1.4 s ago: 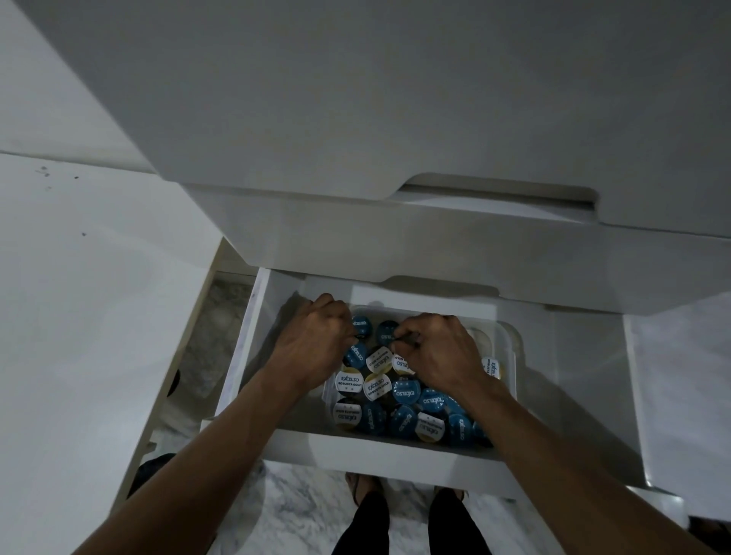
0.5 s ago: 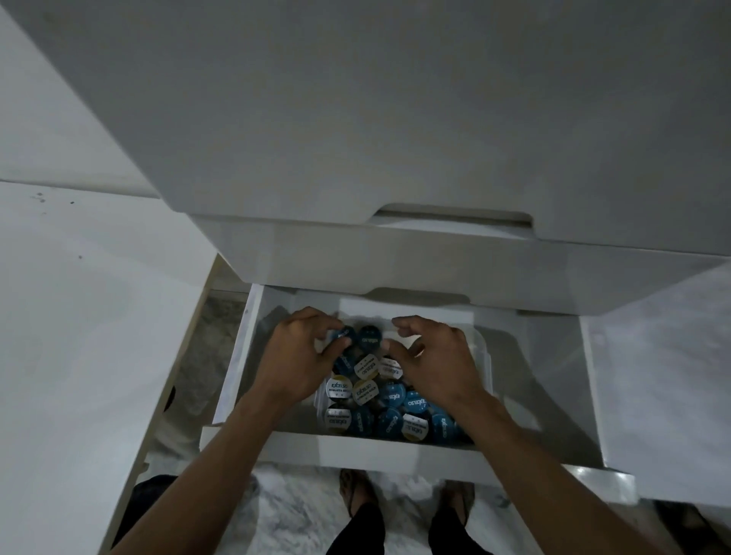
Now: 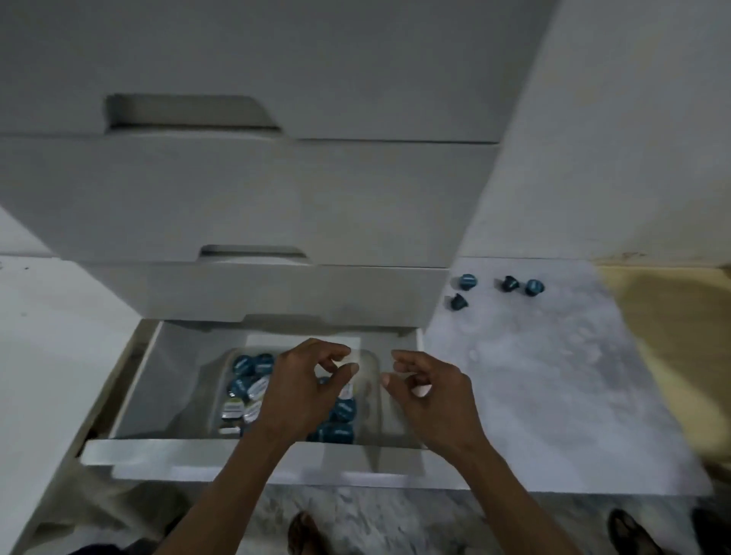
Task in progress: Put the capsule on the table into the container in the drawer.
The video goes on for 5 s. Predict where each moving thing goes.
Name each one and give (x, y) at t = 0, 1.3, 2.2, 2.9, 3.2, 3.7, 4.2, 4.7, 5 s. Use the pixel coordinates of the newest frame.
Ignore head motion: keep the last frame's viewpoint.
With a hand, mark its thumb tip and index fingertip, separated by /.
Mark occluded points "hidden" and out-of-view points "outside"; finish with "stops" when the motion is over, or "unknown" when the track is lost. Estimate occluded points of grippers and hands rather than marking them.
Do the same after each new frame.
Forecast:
white-lidded coffee capsule: (509, 284) (509, 284) (512, 285) (549, 299) (500, 336) (278, 403) (261, 359) (285, 360) (289, 365)
blue coffee capsule: (535, 287) (535, 287) (531, 283) (573, 288) (545, 317) (390, 383) (328, 357) (309, 362) (307, 363)
left hand: (353, 366)/(349, 354) (517, 292)/(512, 275) (520, 290)/(509, 279) (559, 309)/(549, 293) (513, 349)/(497, 332) (286, 422)/(274, 404) (266, 369)/(260, 359) (285, 370)/(285, 359) (286, 370)/(292, 360)
right hand: (385, 378)/(391, 356) (534, 291)/(536, 278) (524, 289)/(532, 280) (574, 300)/(577, 284) (549, 335)/(548, 313) (390, 405)/(392, 385) (328, 370)/(327, 357) (312, 366)/(311, 357) (313, 363)/(308, 359)

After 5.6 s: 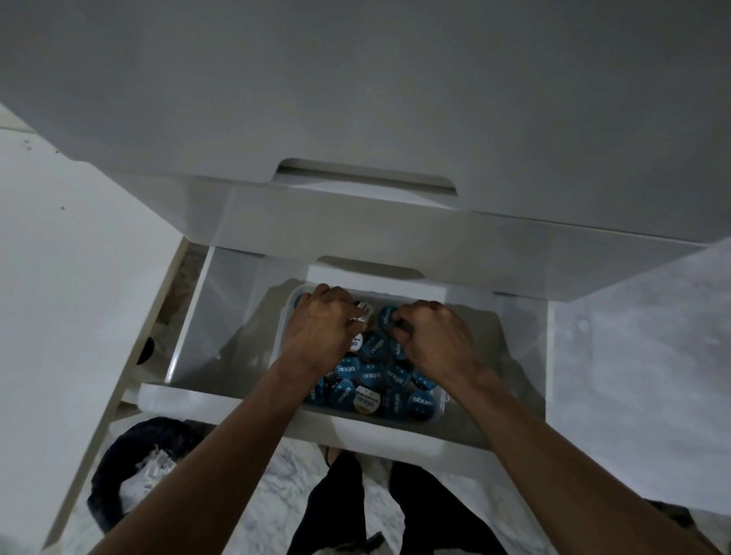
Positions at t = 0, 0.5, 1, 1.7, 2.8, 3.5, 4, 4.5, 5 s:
blue coffee capsule: (577, 257) (577, 257) (577, 257) (577, 257) (577, 257) (589, 254) (587, 250) (598, 244) (612, 242)
blue coffee capsule: (594, 229) (594, 229) (594, 229) (594, 229) (594, 229) (598, 233) (606, 238) (620, 245) (650, 243)
left hand: (362, 318)/(363, 316) (359, 321)/(359, 318) (364, 316)/(353, 307) (442, 415)/(425, 383) (616, 272)/(607, 242) (596, 258)/(592, 252) (595, 258)/(583, 249) (601, 255)/(592, 238) (625, 250)/(610, 239)
right hand: (394, 323)/(392, 316) (392, 323)/(390, 308) (394, 329)/(397, 310) (495, 422)/(506, 381) (652, 252)/(652, 231) (597, 243)/(600, 233) (599, 246)/(608, 235) (615, 255)/(624, 242) (636, 255)/(659, 242)

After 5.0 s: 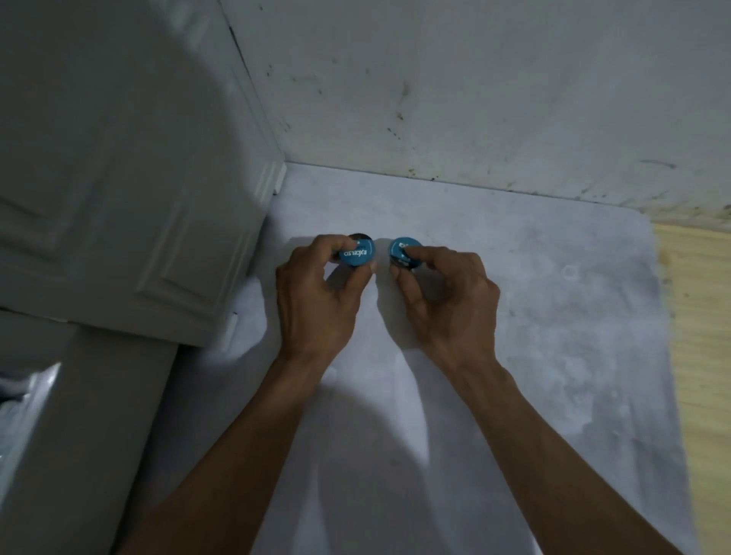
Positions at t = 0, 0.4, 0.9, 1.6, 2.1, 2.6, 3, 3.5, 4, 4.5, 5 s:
blue coffee capsule: (355, 249) (290, 333) outside outside outside outside outside outside outside outside outside
blue coffee capsule: (405, 252) (368, 327) outside outside outside outside outside outside outside outside outside
left hand: (371, 262)/(351, 244) (308, 362)/(291, 324) outside outside outside outside outside outside outside outside outside
right hand: (391, 269)/(412, 250) (359, 360)/(388, 316) outside outside outside outside outside (9, 432)/outside outside outside outside

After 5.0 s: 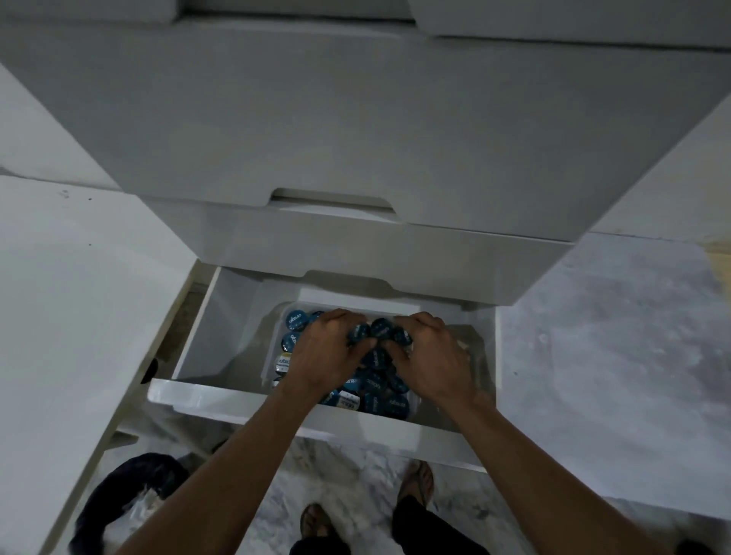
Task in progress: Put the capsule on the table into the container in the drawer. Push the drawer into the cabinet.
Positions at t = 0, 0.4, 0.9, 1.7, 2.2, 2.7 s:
white plastic drawer: (326, 421) (326, 421) (326, 421) (328, 401) (334, 360) (337, 327)
left hand: (372, 338)/(366, 324) (304, 365)/(296, 337) (254, 447)/(233, 382) (274, 398)/(259, 366) (287, 350)/(262, 308) (293, 302)/(258, 257)
right hand: (390, 340)/(392, 320) (361, 375)/(377, 346) (319, 460)/(361, 410) (372, 411)/(393, 377) (373, 364)/(397, 323) (373, 304)/(410, 272)

